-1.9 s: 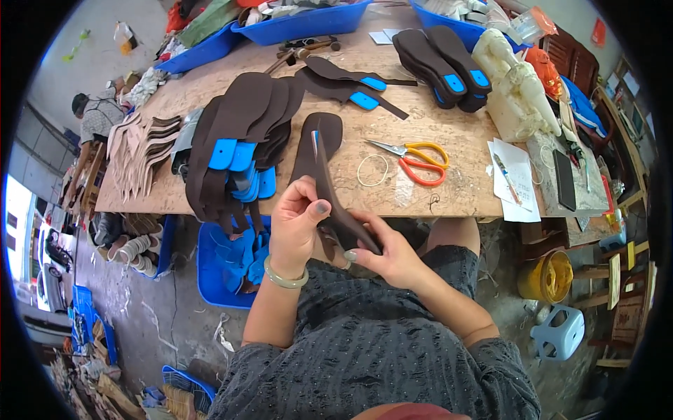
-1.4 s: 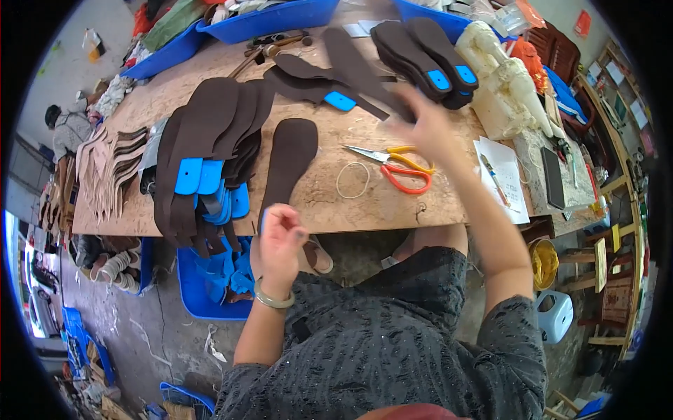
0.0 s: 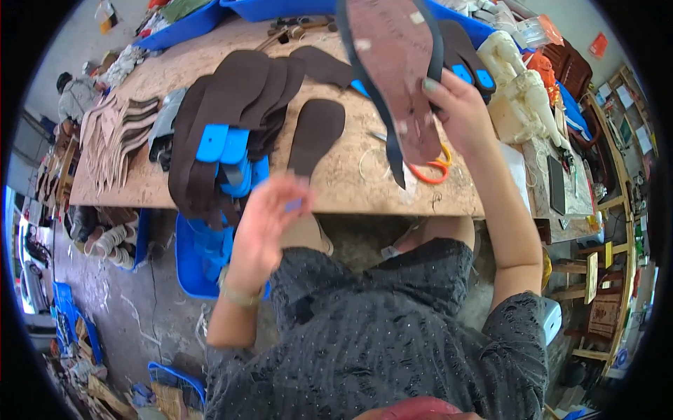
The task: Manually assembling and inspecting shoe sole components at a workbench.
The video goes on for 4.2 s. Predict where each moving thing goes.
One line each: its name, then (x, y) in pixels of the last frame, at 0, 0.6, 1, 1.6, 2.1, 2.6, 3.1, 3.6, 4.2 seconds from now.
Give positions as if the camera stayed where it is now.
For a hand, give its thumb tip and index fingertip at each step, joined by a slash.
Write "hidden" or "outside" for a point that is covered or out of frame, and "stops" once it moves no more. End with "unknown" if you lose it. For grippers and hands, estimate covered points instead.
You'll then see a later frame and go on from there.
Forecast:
brown insole with blue heel pad: (397, 65) (334, 160) (357, 181) (284, 193) (289, 159) (335, 186) (325, 190) (314, 159) (295, 155)
left hand: (292, 229)/(301, 195) (350, 211)/(348, 200) (365, 224)/(337, 184) (305, 218)/(297, 190) (311, 190)/(309, 166) (339, 201)/(355, 196) (320, 212)/(343, 214) (336, 192)/(329, 173) (319, 194)/(328, 177)
right hand: (428, 85)/(413, 77) (369, 189)/(363, 174) (380, 208)/(368, 179) (327, 220)/(312, 185) (323, 171)/(320, 161) (360, 206)/(348, 175) (349, 233)/(356, 192) (355, 209)/(355, 201) (353, 212)/(347, 205)

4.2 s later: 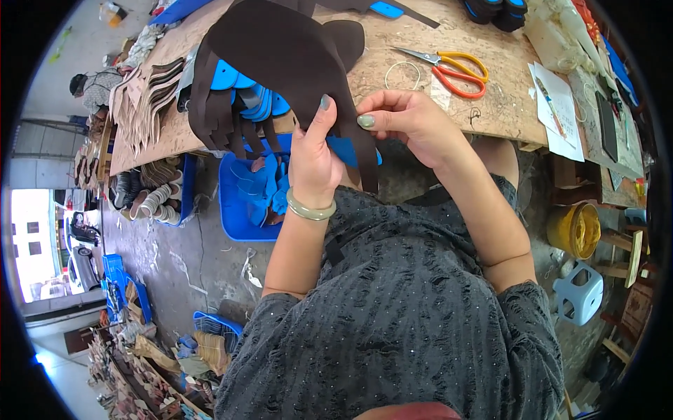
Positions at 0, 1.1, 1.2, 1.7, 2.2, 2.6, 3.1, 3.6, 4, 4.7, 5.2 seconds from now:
brown insole with blue heel pad: (305, 73) (322, 79) (325, 77) (329, 88) (285, 113) (287, 116) (270, 125) (263, 135) (261, 134) (365, 148) (355, 180)
left hand: (325, 101)/(335, 84) (338, 106)/(355, 90) (348, 113)/(355, 94) (339, 146)/(366, 96) (323, 118)/(343, 98) (323, 117)/(345, 105) (312, 125)/(335, 107) (294, 132)/(325, 109) (297, 133)/(326, 110) (384, 169)/(379, 142) (401, 161)/(394, 155)
right hand: (367, 118)/(362, 113) (375, 121)/(371, 119) (375, 118)/(372, 110) (373, 111)/(368, 114) (379, 163)/(366, 130) (412, 141)/(388, 103) (382, 151)/(375, 141) (391, 171)/(384, 161) (383, 169)/(377, 160) (387, 140)/(388, 127) (431, 90)/(420, 78)

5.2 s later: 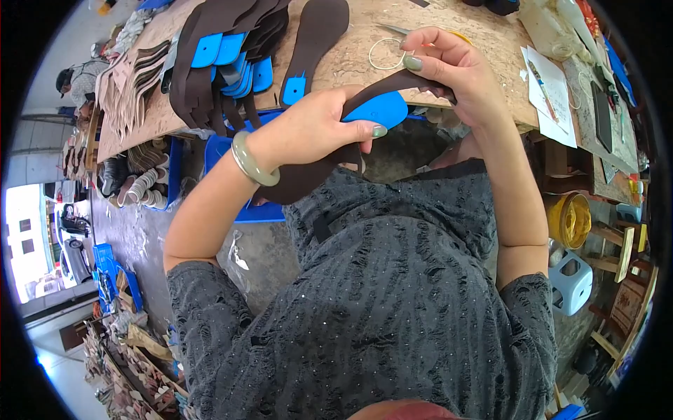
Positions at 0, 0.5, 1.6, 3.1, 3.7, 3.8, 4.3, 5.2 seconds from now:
brown insole with blue heel pad: (331, 152) (357, 143) (358, 136) (354, 137) (366, 130) (366, 131) (379, 129) (371, 129)
left hand: (380, 133)/(374, 128) (386, 98)/(388, 93) (338, 81)/(353, 67) (342, 84)/(340, 61) (357, 78)/(347, 55) (354, 76)/(346, 52) (353, 79)/(388, 69) (357, 91)/(375, 70)
right hand: (412, 60)/(401, 48) (406, 59)/(404, 49) (373, 96)/(363, 88) (362, 101)/(349, 96) (361, 114)/(360, 82) (360, 107)/(358, 79) (380, 94)/(373, 89) (378, 98)/(375, 95)

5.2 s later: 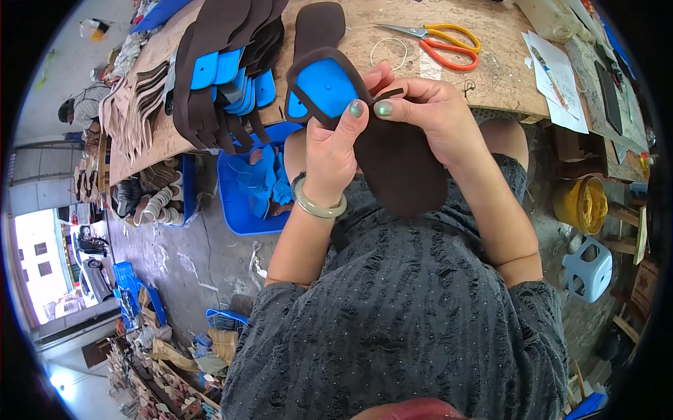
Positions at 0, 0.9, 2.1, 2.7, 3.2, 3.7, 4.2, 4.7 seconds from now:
brown insole with blue heel pad: (379, 139) (355, 153) (350, 151) (368, 148) (383, 162) (386, 158) (388, 165) (389, 164)
left hand: (361, 102)/(376, 76) (334, 143)/(368, 133) (320, 110)/(334, 114) (378, 101)/(386, 99) (399, 119)/(409, 119) (330, 89)/(394, 80) (341, 101)/(410, 98) (353, 83)/(399, 75)
right hand: (383, 105)/(379, 102) (361, 135)/(354, 128) (395, 129)/(388, 122) (427, 59)/(409, 54) (374, 104)/(360, 61) (391, 85)/(378, 85) (402, 90)/(372, 71) (410, 84)/(370, 60)

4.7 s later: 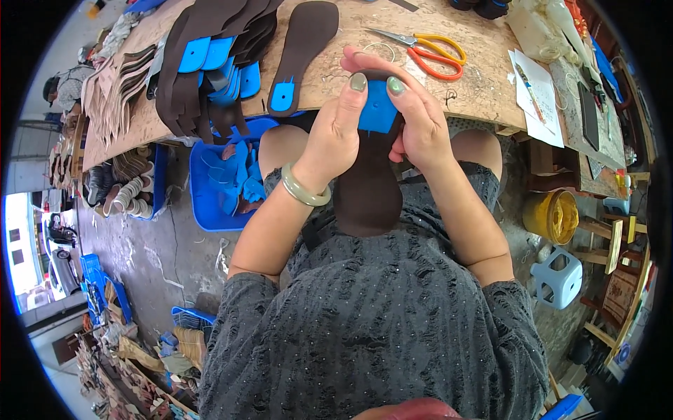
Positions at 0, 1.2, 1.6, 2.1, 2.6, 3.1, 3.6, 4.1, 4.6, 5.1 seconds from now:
brown insole with blue heel pad: (371, 160) (311, 85) (311, 75) (340, 78) (337, 97) (353, 88) (338, 86) (346, 87) (393, 131) (334, 56)
left hand: (346, 77)/(387, 76) (279, 65)/(328, 42) (264, 92)/(340, 62) (350, 82)/(349, 60) (287, 83)/(353, 58) (326, 96)/(365, 75) (344, 94)/(361, 71) (357, 104)/(364, 83) (392, 152)/(406, 139) (322, 58)/(337, 38)
right hand: (400, 84)/(364, 58) (391, 121)/(363, 128) (377, 126)/(354, 131) (374, 95)/(361, 76) (369, 109)/(351, 92) (373, 109)/(362, 89) (402, 95)/(387, 89) (381, 100)/(369, 94) (454, 66)/(392, 71) (416, 114)/(374, 85)

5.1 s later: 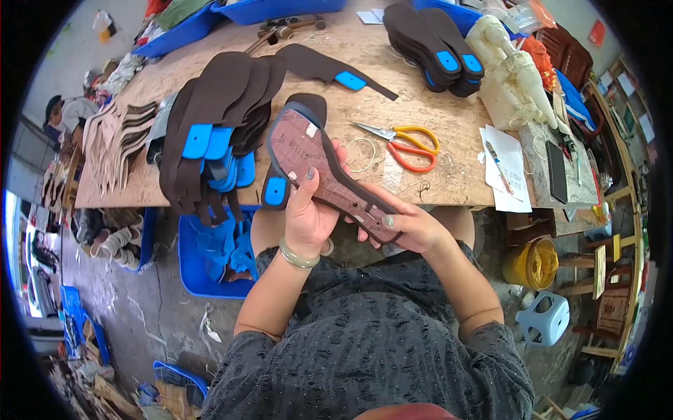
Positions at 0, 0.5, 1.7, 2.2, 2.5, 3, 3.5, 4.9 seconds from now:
brown insole with blue heel pad: (326, 178) (441, 24) (452, 37) stops
brown insole with blue heel pad: (318, 67) (318, 67) (336, 88) (362, 159) (355, 176) (371, 220) (321, 169) (249, 161)
left hand: (314, 168)/(328, 143) (333, 163)/(329, 139) (329, 123)/(330, 115) (349, 184)/(354, 166) (353, 203)/(361, 192) (369, 250)/(392, 239) (320, 190)/(321, 170) (272, 170)/(287, 148)
right hand: (392, 220)/(357, 187) (458, 55)/(464, 44) (383, 132)/(382, 122) (382, 160)/(371, 148) (394, 197)/(373, 175) (400, 294)/(360, 166) (374, 181)/(375, 167) (340, 172)/(336, 160)

